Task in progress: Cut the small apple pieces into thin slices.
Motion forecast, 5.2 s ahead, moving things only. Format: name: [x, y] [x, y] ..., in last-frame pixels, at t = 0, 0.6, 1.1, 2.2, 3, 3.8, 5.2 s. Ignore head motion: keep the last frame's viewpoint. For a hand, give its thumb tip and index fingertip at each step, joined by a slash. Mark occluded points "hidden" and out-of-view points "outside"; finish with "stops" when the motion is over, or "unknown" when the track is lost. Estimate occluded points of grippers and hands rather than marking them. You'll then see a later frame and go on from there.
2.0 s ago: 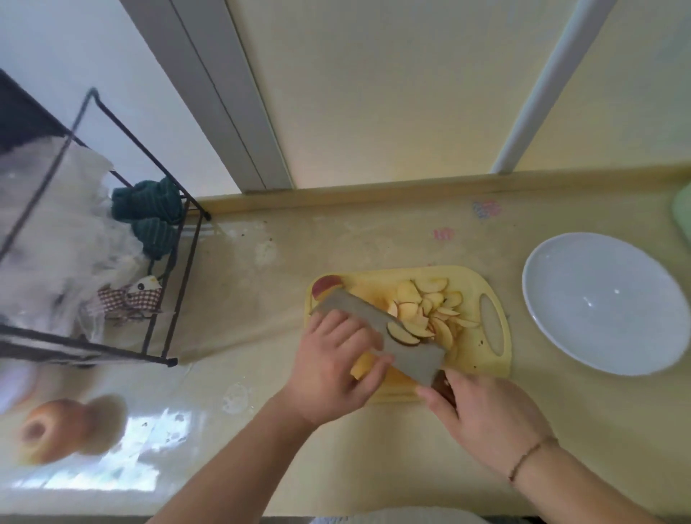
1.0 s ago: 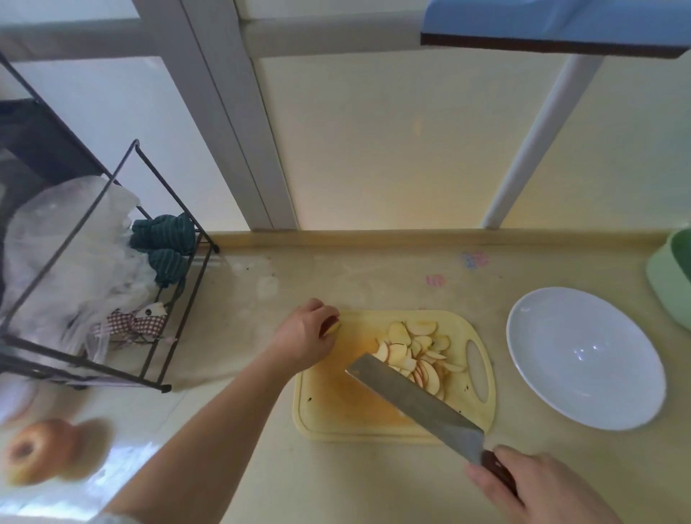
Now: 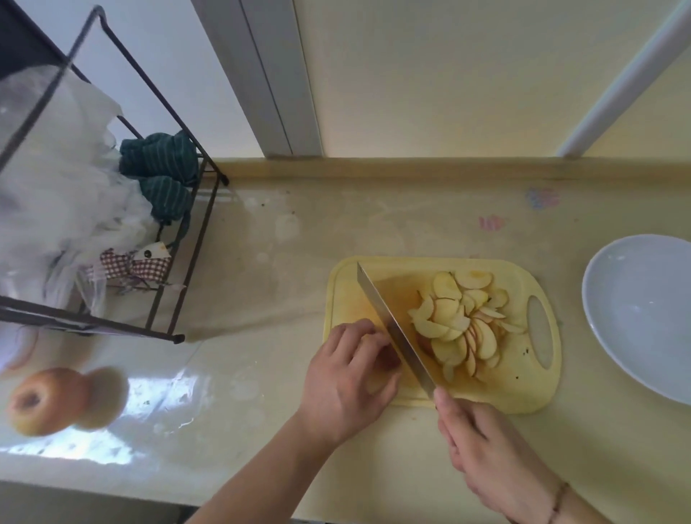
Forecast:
steel cleaver with wooden handle: [399, 335] [391, 340] [389, 332] [399, 304] [384, 325] [387, 307] [383, 327]
left hand: [398, 365]/[386, 339] [392, 357]/[392, 343] [391, 352]/[390, 345] [391, 360]/[386, 349] stops
right hand: [433, 389]/[463, 438] [447, 413]/[452, 459] [439, 398]/[457, 450] [426, 349]/[442, 406] [423, 388]/[441, 442] [420, 347]/[436, 404] [414, 391]/[432, 446]

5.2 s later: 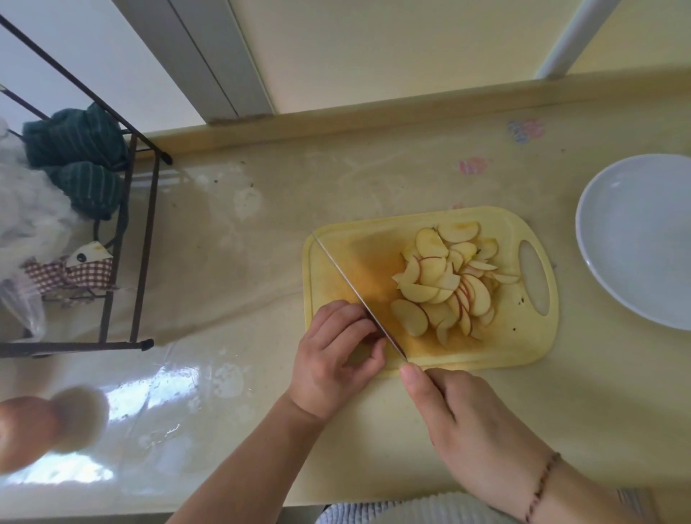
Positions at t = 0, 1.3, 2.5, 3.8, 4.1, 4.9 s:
steel cleaver with wooden handle: [364, 303] [355, 296] [349, 272] [361, 298] [358, 295] [395, 258]
right hand: [406, 371]/[432, 422] [398, 361]/[431, 412] [390, 323]/[406, 375] [412, 365]/[437, 412] [407, 363]/[432, 408] [431, 296]/[447, 350]

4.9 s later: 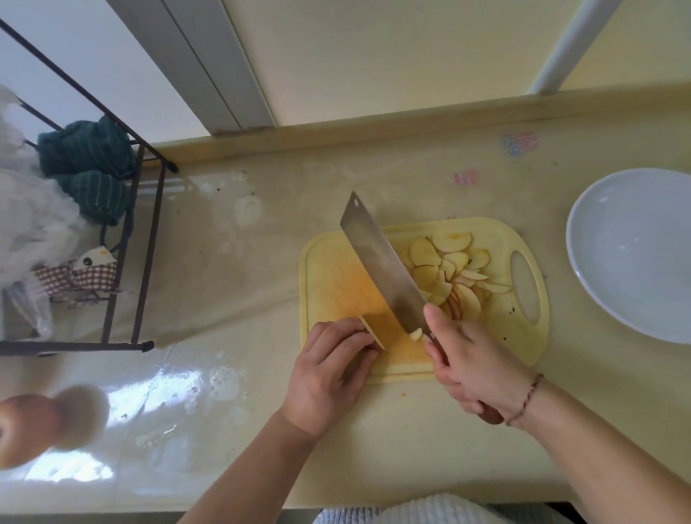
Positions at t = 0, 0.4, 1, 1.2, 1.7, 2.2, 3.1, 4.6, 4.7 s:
steel cleaver with wooden handle: [385, 267] [361, 310] [357, 321] [355, 312] [340, 281] [345, 277] [381, 344] [349, 331] [350, 326]
thin apple slices: hidden hidden hidden hidden hidden [396, 312] [409, 285] stops
left hand: [374, 346]/[371, 334] [370, 344]/[369, 336] [372, 343]/[371, 332] [373, 343]/[370, 333] [371, 342]/[367, 334] [354, 355]/[338, 346] [421, 272]/[402, 265] [368, 346]/[367, 337] [369, 347]/[368, 333]
right hand: [419, 304]/[435, 357] [407, 378]/[438, 428] [401, 389]/[429, 436] [389, 377]/[415, 421] [374, 334]/[396, 387] [400, 343]/[425, 377] [401, 390]/[430, 373] [395, 397]/[424, 445] [397, 398]/[427, 443]

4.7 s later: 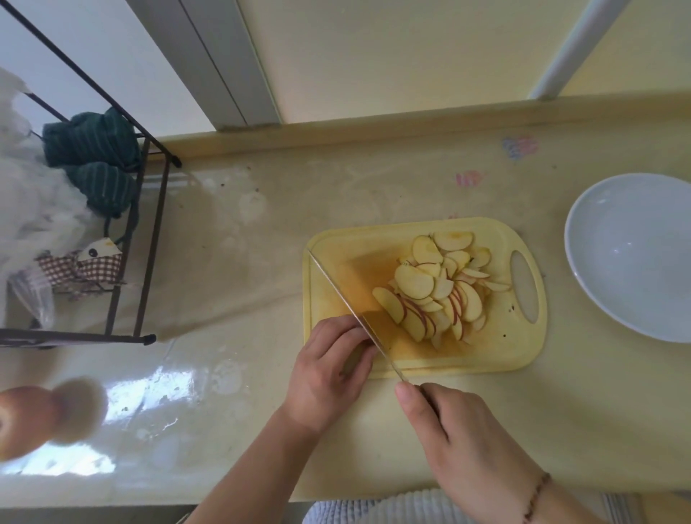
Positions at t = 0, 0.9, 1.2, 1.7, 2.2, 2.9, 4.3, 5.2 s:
steel cleaver with wooden handle: [357, 319] [360, 314] [358, 312] [354, 307] [369, 268] [396, 241] [487, 236] [372, 301]
red-skinned apple chunk: [365, 337] [366, 333] [365, 332] [364, 333] [367, 332] [345, 308] [355, 305] [366, 332]
left hand: [373, 341]/[373, 327] [373, 339]/[373, 326] [372, 338]/[371, 327] [371, 336]/[373, 328] [369, 339]/[366, 330] [354, 301]/[354, 294] [371, 291]/[359, 302] [382, 338]/[370, 325]
right hand: [405, 388]/[432, 434] [400, 378]/[422, 424] [397, 372]/[416, 418] [384, 357]/[403, 402] [401, 313]/[426, 366] [443, 288]/[448, 348] [538, 295]/[530, 367] [416, 356]/[445, 399]

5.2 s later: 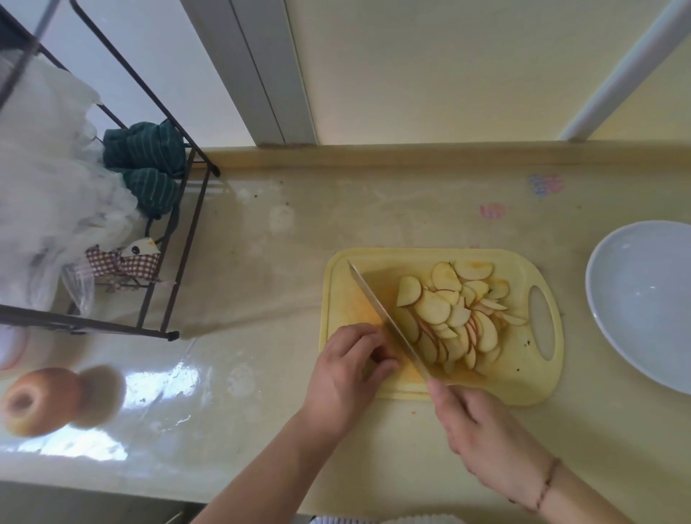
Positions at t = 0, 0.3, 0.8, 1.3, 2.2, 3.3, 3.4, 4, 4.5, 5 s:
steel cleaver with wooden handle: [391, 322] [383, 330] [386, 334] [372, 308] [383, 333] [376, 326] [377, 326] [381, 285] [373, 321] [374, 285]
left hand: [396, 359]/[384, 345] [392, 357]/[391, 347] [389, 356]/[390, 345] [391, 357]/[388, 344] [387, 352]/[387, 344] stops
right hand: [430, 381]/[455, 427] [430, 392]/[455, 435] [434, 392]/[457, 446] [406, 355]/[427, 402] [428, 396]/[448, 446] [416, 389]/[437, 436] [416, 389]/[436, 436] [412, 334]/[436, 387] [408, 383]/[431, 429] [407, 336]/[429, 389]

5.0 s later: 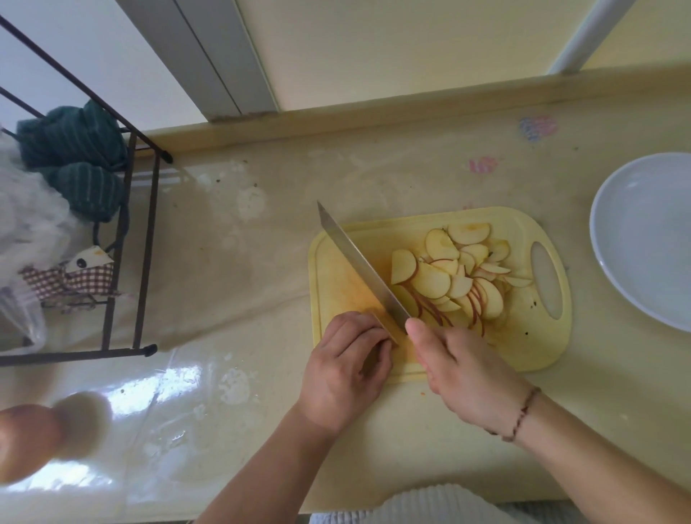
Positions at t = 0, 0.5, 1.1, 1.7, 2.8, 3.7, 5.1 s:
steel cleaver with wooden handle: [365, 267] [364, 301] [363, 298] [358, 276] [357, 294] [358, 306] [335, 270]
red-skinned apple chunk: [381, 330] [382, 330] [381, 332] [382, 333] [379, 335] [379, 336] [374, 344]
right hand: [409, 320]/[439, 372] [410, 366]/[435, 409] [408, 365]/[438, 412] [404, 324]/[430, 377] [406, 361]/[434, 410] [405, 370]/[433, 413] [378, 326]/[402, 376]

